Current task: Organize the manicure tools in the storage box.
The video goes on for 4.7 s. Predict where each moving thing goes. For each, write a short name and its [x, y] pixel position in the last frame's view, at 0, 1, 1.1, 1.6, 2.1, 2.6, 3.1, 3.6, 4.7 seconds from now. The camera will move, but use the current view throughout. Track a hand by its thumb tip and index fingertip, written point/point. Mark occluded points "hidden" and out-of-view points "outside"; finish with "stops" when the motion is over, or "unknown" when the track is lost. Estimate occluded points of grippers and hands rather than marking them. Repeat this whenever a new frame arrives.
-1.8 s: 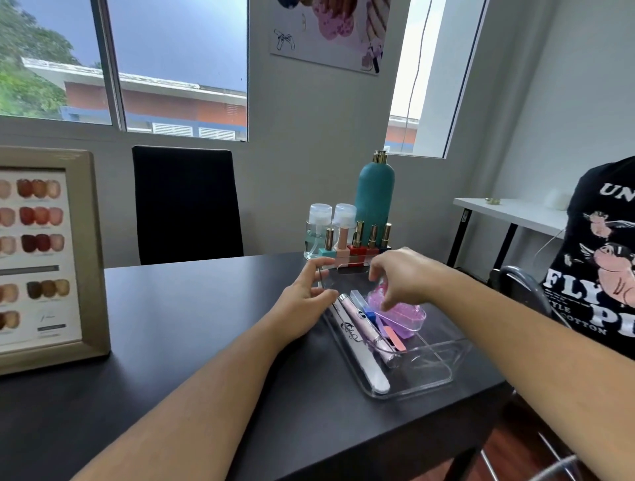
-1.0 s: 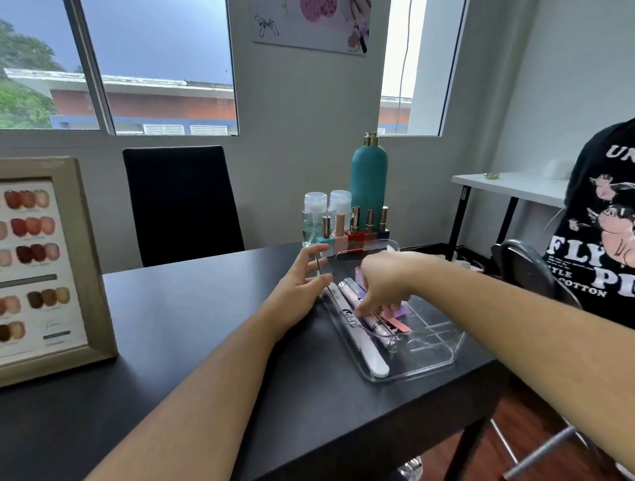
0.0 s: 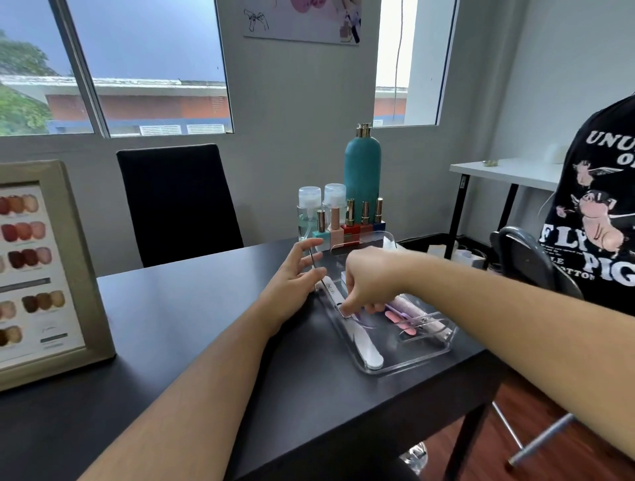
white nail file: [353, 325] [367, 319] [364, 316] [351, 319] [350, 326] stops
purple toe separator: hidden hidden hidden [370, 318] [360, 307] [371, 320] [385, 340] stops
right hand: [340, 311]/[361, 309] [359, 318]/[374, 306] [356, 316]/[362, 300] [346, 313]/[342, 294] [356, 308]/[353, 296] [369, 319]/[365, 318] [354, 327]/[358, 321] [375, 288]/[384, 278] [342, 295]/[361, 278]

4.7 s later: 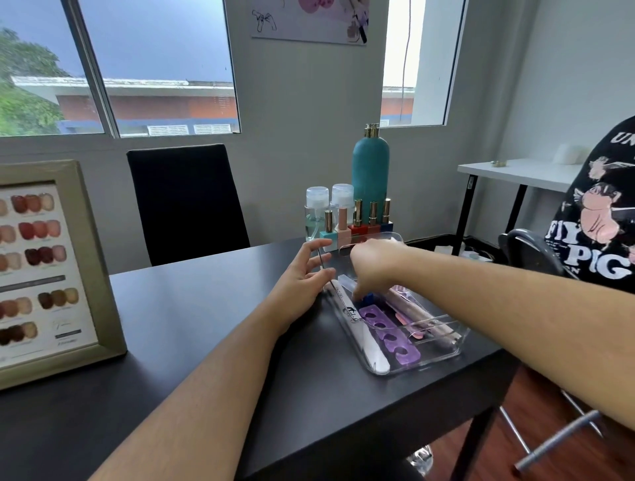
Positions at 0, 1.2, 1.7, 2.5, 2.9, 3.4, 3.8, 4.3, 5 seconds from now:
rose-gold nail drill pen: [421, 316] [421, 316] [421, 316] [421, 316] [421, 316] [421, 316] [421, 316] [413, 313] [372, 306]
pink nail brush: hidden [377, 262] [382, 273] [383, 268] [371, 274] stops
clear tube with blue cap: [359, 293] [385, 320] stops
right hand: [350, 295]/[369, 279] [377, 257]/[377, 251] [380, 271]/[379, 268] [379, 265]/[379, 263] [375, 277]/[372, 259] [375, 282]/[382, 263] [371, 272]/[368, 254] [384, 319]/[394, 306] [350, 300]/[363, 295]

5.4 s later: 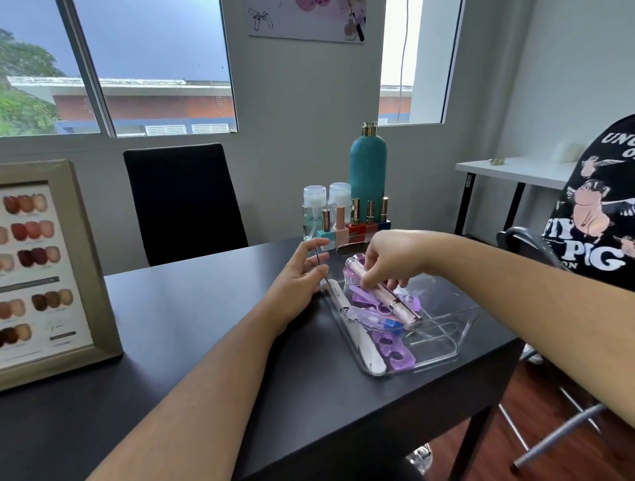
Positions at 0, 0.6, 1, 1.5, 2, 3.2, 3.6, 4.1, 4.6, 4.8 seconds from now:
rose-gold nail drill pen: [383, 294] [400, 299] [391, 271] [409, 263] [418, 253] [385, 298] [375, 311] [375, 326] stops
clear tube with blue cap: [376, 319] [376, 319] [376, 319] [376, 319] [376, 319] [376, 319] [376, 319] [376, 319] [400, 307] [405, 303]
left hand: [327, 267]/[334, 242] [329, 268]/[335, 244] [373, 259]/[368, 256] [371, 265]/[368, 269] [384, 274]/[382, 260] [328, 268]/[317, 234] [327, 269]/[317, 235] [328, 268]/[319, 234] [328, 267]/[332, 236] [327, 267]/[334, 238]
right hand: [359, 281]/[369, 282] [379, 292]/[385, 292] [373, 256]/[376, 260] [393, 248]/[398, 251] [401, 238]/[407, 242] [361, 288]/[377, 286] [356, 301]/[371, 296] [363, 306]/[369, 294] [383, 306]/[390, 292] [392, 302]/[398, 291]

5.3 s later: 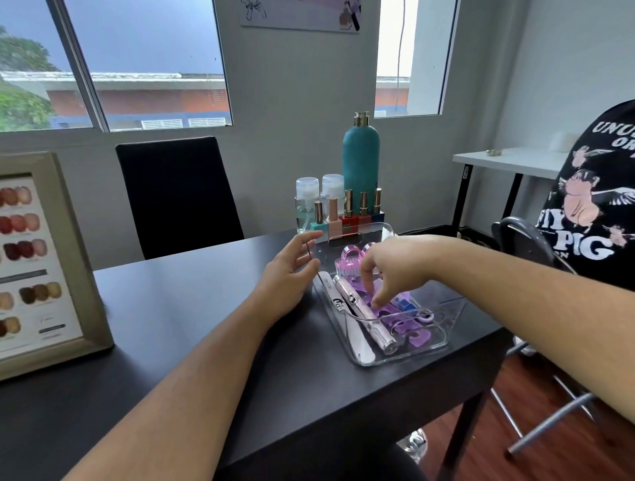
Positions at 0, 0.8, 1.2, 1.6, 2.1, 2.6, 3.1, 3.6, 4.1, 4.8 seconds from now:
clear tube with blue cap: [399, 303] [385, 284] [374, 301] [374, 301] [374, 301] [374, 301] [374, 301] [377, 297] [353, 276] [356, 294]
purple toe separator: [406, 326] [406, 326] [406, 326] [406, 326] [406, 326] [406, 326] [406, 326] [406, 326] [406, 326] [388, 321]
purple toe separator: [389, 293] [389, 293] [389, 293] [389, 293] [389, 293] [392, 292] [394, 292] [399, 289] [398, 279] [418, 291]
pink and purple cuticle tools: [417, 312] [417, 312] [417, 312] [409, 312] [421, 324] stops
left hand: [318, 259]/[326, 232] [319, 258]/[325, 233] [319, 259]/[326, 233] [319, 259]/[325, 233] [320, 258]/[325, 233] [319, 260]/[324, 235] [363, 274]/[370, 260] [367, 294]/[378, 280] [337, 268]/[352, 261] [371, 293]/[367, 284]
right hand: [366, 308]/[369, 294] [376, 290]/[409, 287] [388, 299]/[404, 294] [403, 294]/[414, 284] [397, 309]/[406, 295] [374, 323]/[391, 298] [378, 288]/[370, 279] [379, 283]/[369, 270] [385, 268]/[382, 270] [398, 280]/[401, 275]

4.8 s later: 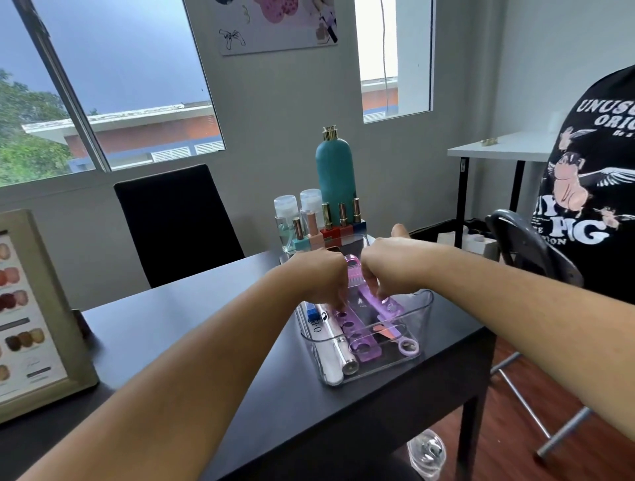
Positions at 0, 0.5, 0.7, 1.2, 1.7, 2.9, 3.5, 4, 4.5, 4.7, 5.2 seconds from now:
rose-gold nail drill pen: [335, 336] [335, 336] [335, 336] [335, 336] [335, 336] [335, 336] [335, 336] [331, 329] [325, 344] stops
clear tube with blue cap: [312, 310] [312, 310] [312, 310] [312, 310] [312, 310] [312, 310] [312, 310] [305, 311] [305, 316] [313, 312] [335, 298]
purple toe separator: [357, 335] [350, 318] [355, 332] [355, 332] hidden [364, 307] [356, 312] stops
purple toe separator: [380, 303] [379, 301] [387, 293] [389, 288] [384, 301] [381, 307] stops
pink and purple cuticle tools: [396, 336] [396, 336] [396, 336] [395, 338] [388, 349] stops
left hand: [347, 307]/[345, 297] [350, 284]/[351, 279] [370, 315]/[375, 312] [378, 328]/[381, 326] [369, 339]/[373, 339] [370, 305]/[360, 295] [315, 293]/[307, 286] [319, 297]/[303, 283] [321, 304]/[304, 288] [317, 288]/[295, 277] [327, 290]/[326, 280]
right hand: [372, 291]/[374, 285] [371, 284]/[370, 282] [375, 283]/[373, 283] [378, 282]/[379, 280] [376, 295]/[378, 290] [376, 294]/[374, 285] [325, 306]/[345, 304] [324, 321]/[352, 309] [339, 281]/[358, 297] [355, 285]/[372, 292] [361, 290]/[362, 291]

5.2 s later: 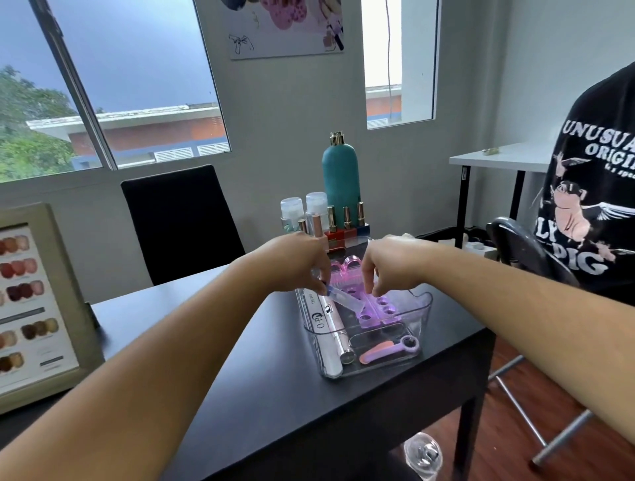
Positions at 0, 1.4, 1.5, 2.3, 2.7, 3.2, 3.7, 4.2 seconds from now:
pink and purple cuticle tools: [389, 350] [389, 350] [389, 350] [389, 350] [389, 349] [389, 349] [383, 334] [381, 336]
left hand: [332, 290]/[331, 281] [359, 313]/[341, 292] [358, 311]/[342, 290] [362, 308]/[346, 291] [359, 314]/[353, 321] [381, 359]/[364, 339] [363, 328]/[351, 325] [361, 318]/[359, 324]
right hand: [365, 291]/[366, 292] [349, 308]/[353, 295] [348, 308]/[354, 293] [361, 301]/[365, 294] [390, 326]/[404, 307] [388, 335]/[400, 305] [383, 327]/[393, 309] [388, 327]/[400, 307]

